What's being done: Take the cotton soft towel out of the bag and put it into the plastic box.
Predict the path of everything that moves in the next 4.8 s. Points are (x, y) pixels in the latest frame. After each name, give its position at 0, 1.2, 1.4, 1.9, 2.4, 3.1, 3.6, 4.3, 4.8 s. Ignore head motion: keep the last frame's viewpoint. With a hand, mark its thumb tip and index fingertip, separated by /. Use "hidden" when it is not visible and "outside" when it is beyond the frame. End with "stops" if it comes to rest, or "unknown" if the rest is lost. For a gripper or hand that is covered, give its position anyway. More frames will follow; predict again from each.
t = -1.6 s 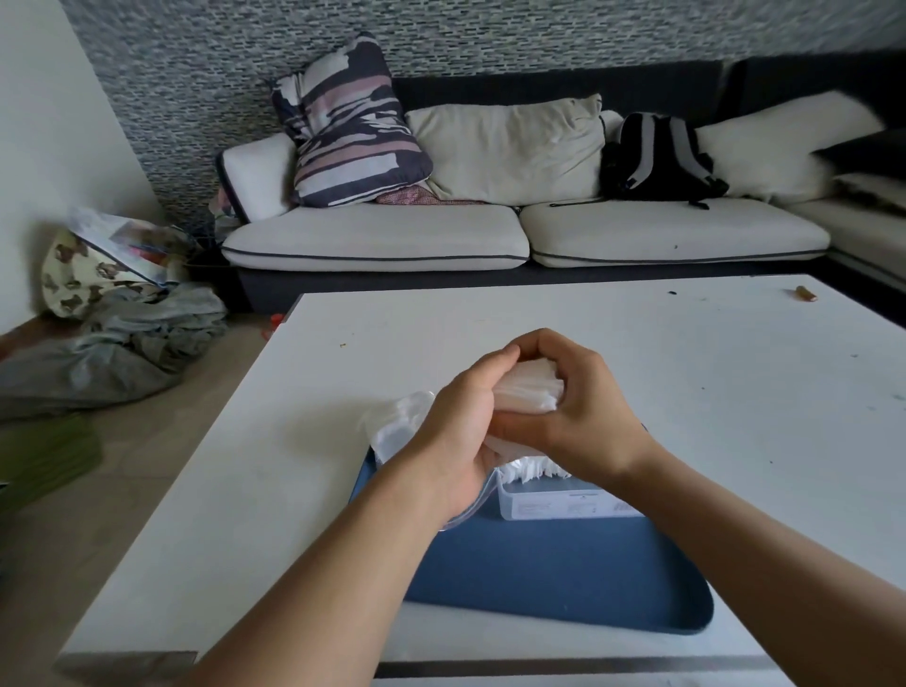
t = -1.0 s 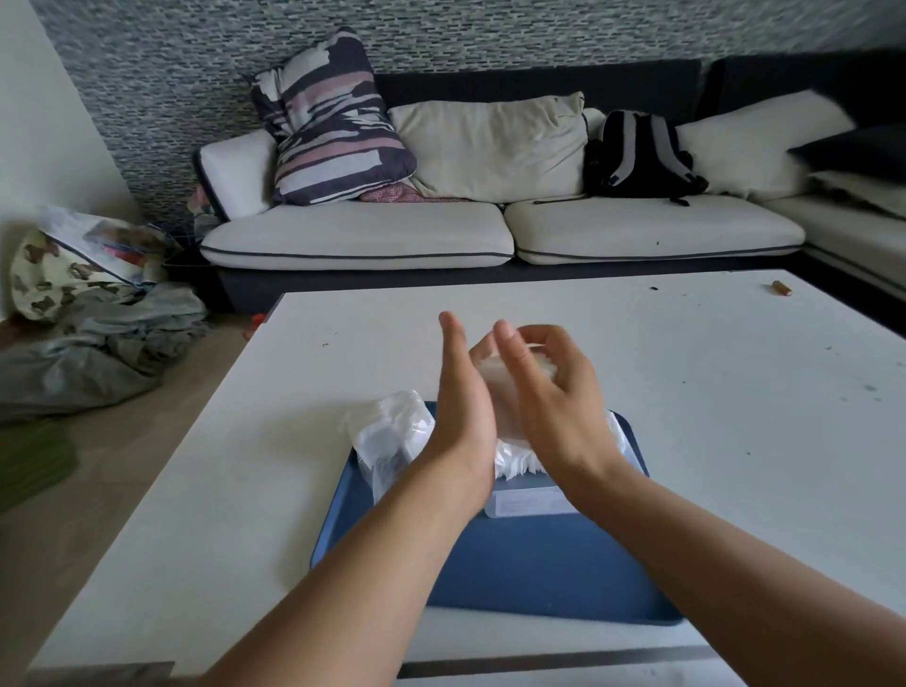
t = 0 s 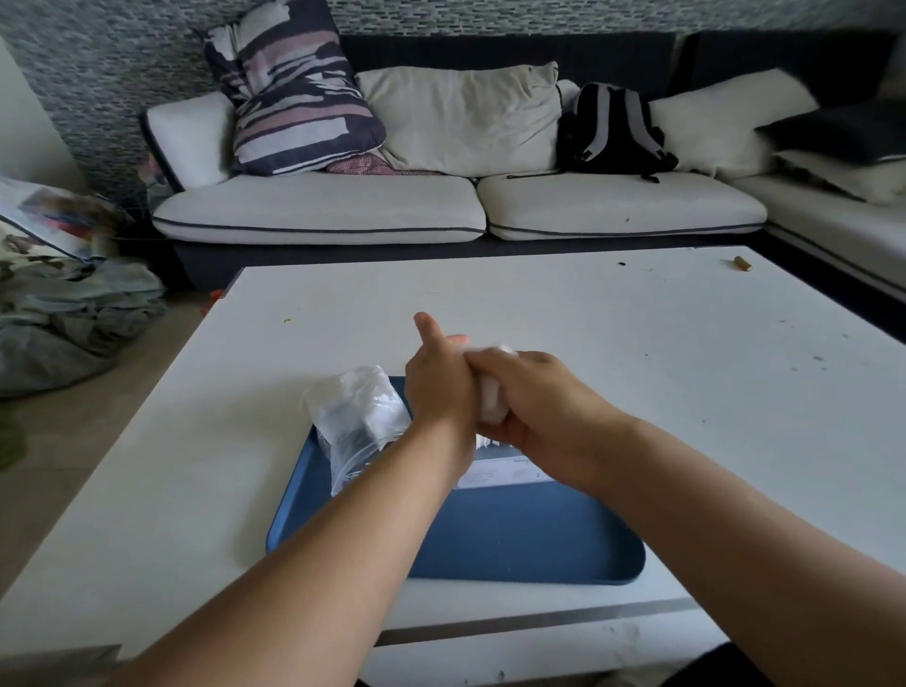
clear zip bag: (358, 421) (358, 421) (358, 421) (358, 421) (357, 431) (367, 438) (365, 421) (380, 424) (374, 405)
stack of white cotton towels: (491, 385) (559, 409) (562, 405) hidden hidden hidden hidden hidden hidden
stack of white cotton towels: hidden hidden hidden hidden hidden hidden (378, 431) (392, 432) (413, 415)
left hand: (424, 316)/(481, 340) (514, 479)/(495, 472) (518, 483)/(494, 478) (525, 482)/(499, 470) (332, 423)/(330, 403) (347, 425)/(341, 431) (330, 392)/(323, 405) (356, 400)/(354, 404) (347, 397)/(337, 387)
right hand: (468, 368)/(475, 403) (549, 441)/(588, 387) (543, 438)/(594, 400) (514, 390)/(548, 360) (384, 486)/(369, 493) (399, 428)/(379, 427) (394, 438)/(368, 400) (422, 447)/(398, 422) (430, 428)/(420, 406)

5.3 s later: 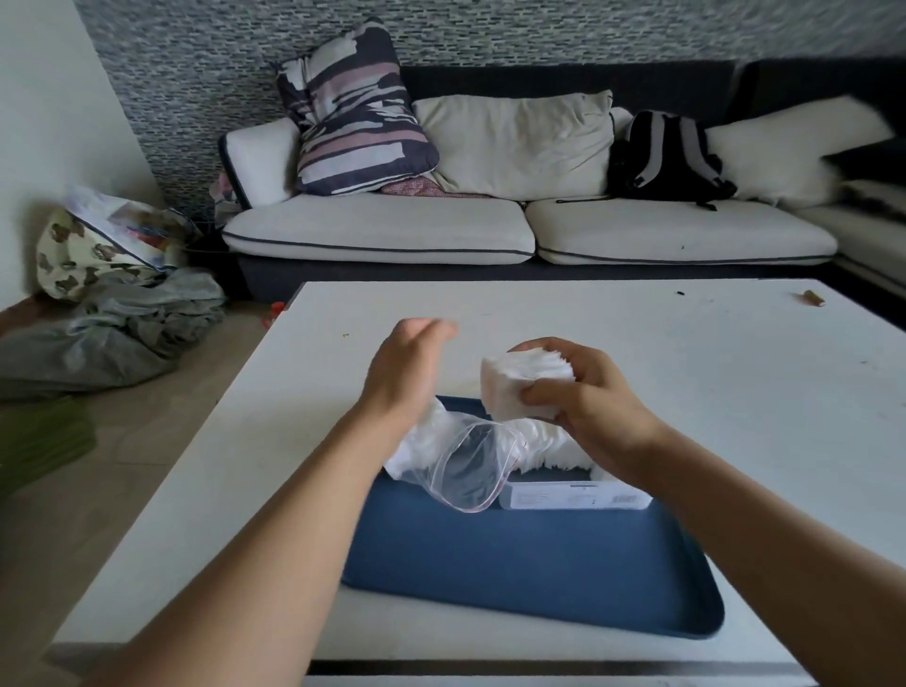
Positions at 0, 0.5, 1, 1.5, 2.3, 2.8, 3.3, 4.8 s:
stack of white cotton towels: (525, 384) (534, 366) (540, 361) (548, 371) (577, 384) (594, 451) hidden hidden
left hand: (458, 323)/(448, 323) (515, 316)/(536, 320) (524, 357)/(540, 372) (489, 306)/(532, 334) (557, 331)/(553, 363) (562, 432)/(555, 449) (549, 490)/(549, 499) (395, 410)/(377, 424)
right hand: (527, 399)/(507, 368) (547, 326)/(516, 322) (525, 326)/(509, 332) (522, 338)/(519, 344) (566, 373)/(555, 386) (579, 431)/(617, 444) (564, 466)/(594, 459) (490, 480)/(485, 491)

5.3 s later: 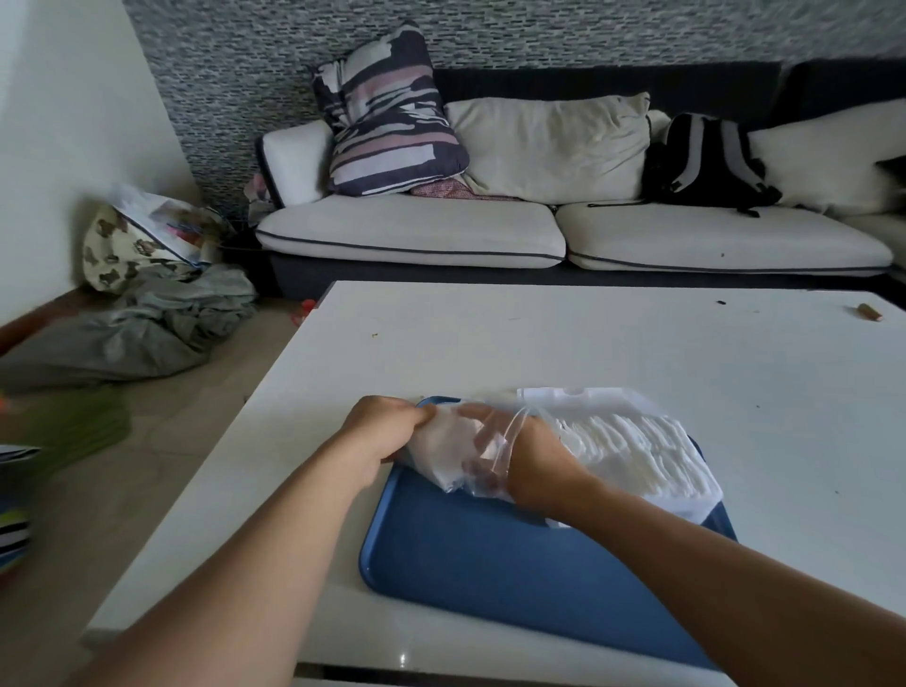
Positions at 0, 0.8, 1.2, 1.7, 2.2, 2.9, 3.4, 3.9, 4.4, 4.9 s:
clear zip bag: (464, 448) (483, 445) (489, 439) (488, 441) (485, 440) (490, 458) (458, 442) stops
stack of white cotton towels: hidden (467, 440) (472, 436) (475, 434) (480, 438) (578, 385) (520, 370) (536, 368) (573, 380) (615, 393)
left hand: (436, 410)/(429, 428) (446, 403)/(444, 410) (463, 403)/(454, 417) (452, 426)/(460, 413) (453, 436)/(452, 416) (438, 398)/(427, 383) (477, 320)/(540, 336) (517, 310)/(572, 342) (509, 287)/(555, 326) (580, 302)/(584, 349)
right hand: (479, 469)/(456, 424) (465, 467)/(472, 435) (484, 463)/(499, 436) (475, 467)/(484, 443) (485, 464)/(511, 444) (594, 383)/(552, 369) (541, 408)/(519, 331) (537, 347)/(539, 307) (528, 351)/(559, 321) (583, 380)/(568, 382)

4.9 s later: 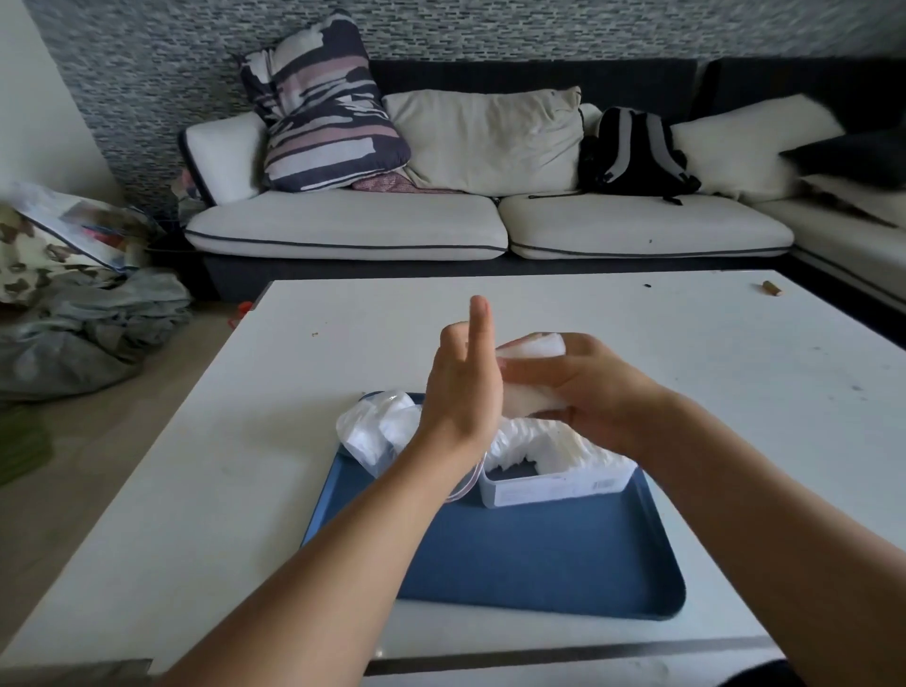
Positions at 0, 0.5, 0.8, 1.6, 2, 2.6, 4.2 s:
clear zip bag: (385, 431) (385, 431) (385, 431) (385, 431) (385, 431) (408, 458) (423, 423)
stack of white cotton towels: (529, 375) (540, 452) hidden hidden hidden hidden hidden
left hand: (489, 291)/(503, 335) (499, 461)/(500, 480) (494, 476)/(496, 487) (518, 488)/(505, 496) (509, 482)/(492, 498) (371, 426)/(358, 375) (385, 395)/(401, 400)
right hand: (497, 365)/(490, 367) (529, 453)/(528, 442) (524, 443)/(547, 363) (523, 461)/(549, 410) (530, 473)/(527, 485) (479, 475)/(449, 490) unknown

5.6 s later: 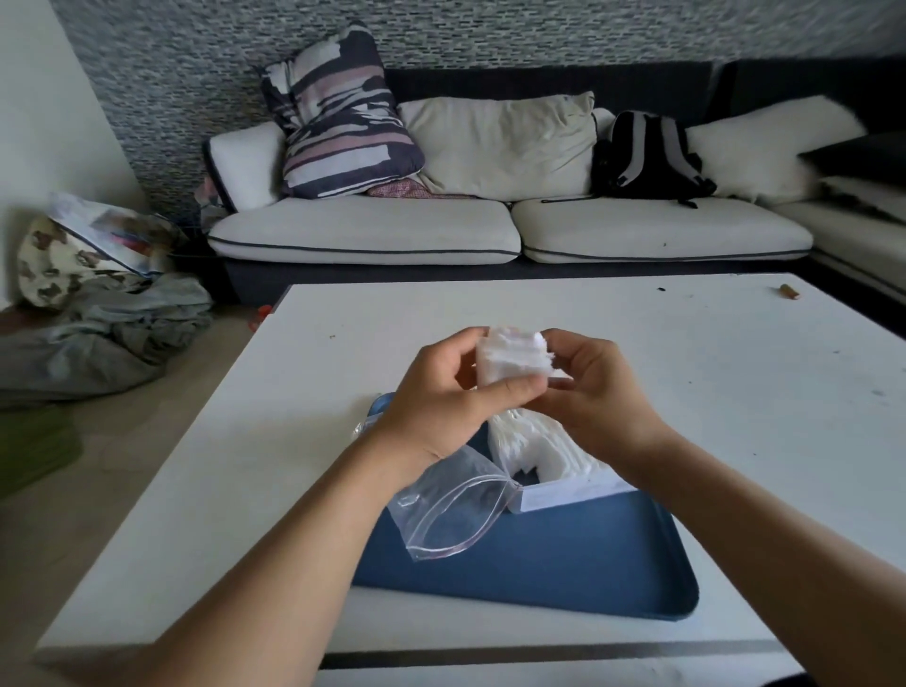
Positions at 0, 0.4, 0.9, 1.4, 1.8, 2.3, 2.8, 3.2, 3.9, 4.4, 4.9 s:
stack of white cotton towels: (512, 363) (491, 364) (486, 372) (500, 364) (492, 368) (504, 377) (510, 370) (504, 365) (517, 371) stops
left hand: (542, 373)/(526, 348) (494, 353)/(488, 340) (455, 332)/(480, 348) (460, 346)/(489, 348) (466, 351)/(490, 349) (476, 350)/(504, 354) (481, 349)/(511, 350) (471, 349)/(499, 348) (484, 348)/(515, 348) (488, 345)/(522, 358) (500, 344)/(516, 356)
right hand: (502, 389)/(504, 366) (490, 371)/(502, 329) (481, 388)/(490, 339) (496, 379)/(516, 358) (486, 386)/(511, 359) (502, 393)/(504, 364) (503, 376)/(526, 343) (500, 370)/(525, 349) (512, 378)/(536, 315) (509, 386)/(540, 330) (507, 379)/(526, 342)

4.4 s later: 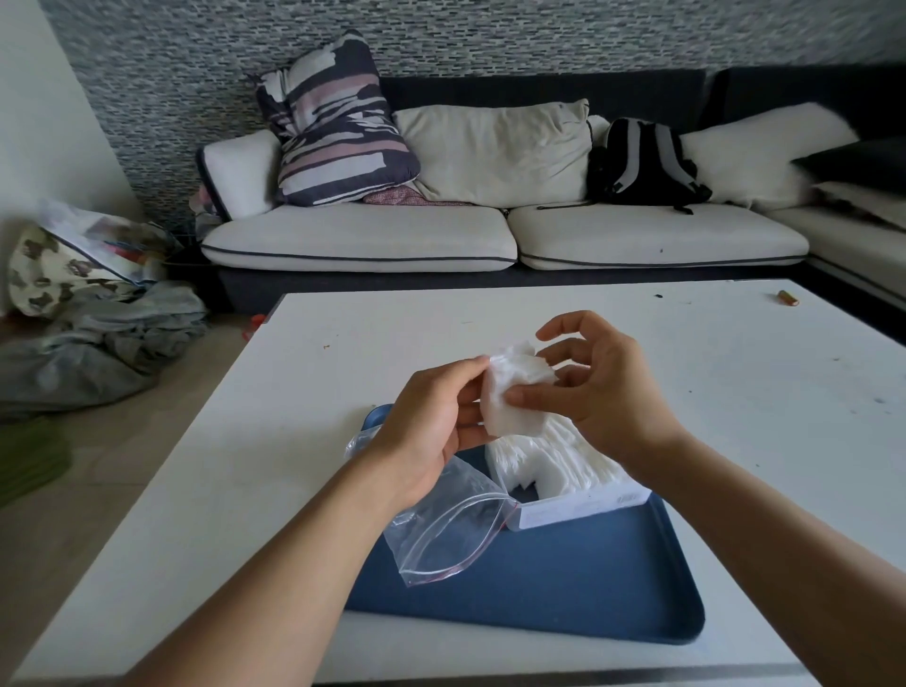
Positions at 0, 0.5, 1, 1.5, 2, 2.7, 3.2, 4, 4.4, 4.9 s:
stack of white cotton towels: (515, 391) (511, 390) (506, 386) (502, 384) (493, 399) (506, 400) (514, 403) (525, 416) (538, 407) hidden
left hand: (484, 359)/(519, 372) (497, 358)/(513, 369) (486, 343)/(506, 358) (491, 355)/(503, 356) (472, 361)/(494, 363) (471, 366)/(500, 358) (484, 371)/(515, 372) (514, 410)/(532, 394) (531, 411)/(510, 363) (509, 496)/(509, 508)
right hand: (506, 401)/(537, 343) (503, 394)/(523, 355) (501, 377)/(521, 360) (497, 380)/(517, 341) (491, 395)/(512, 377) (521, 405)/(526, 389) (520, 396)/(519, 387) (498, 369)/(489, 370) (536, 407)/(531, 395) (533, 478)/(551, 488)

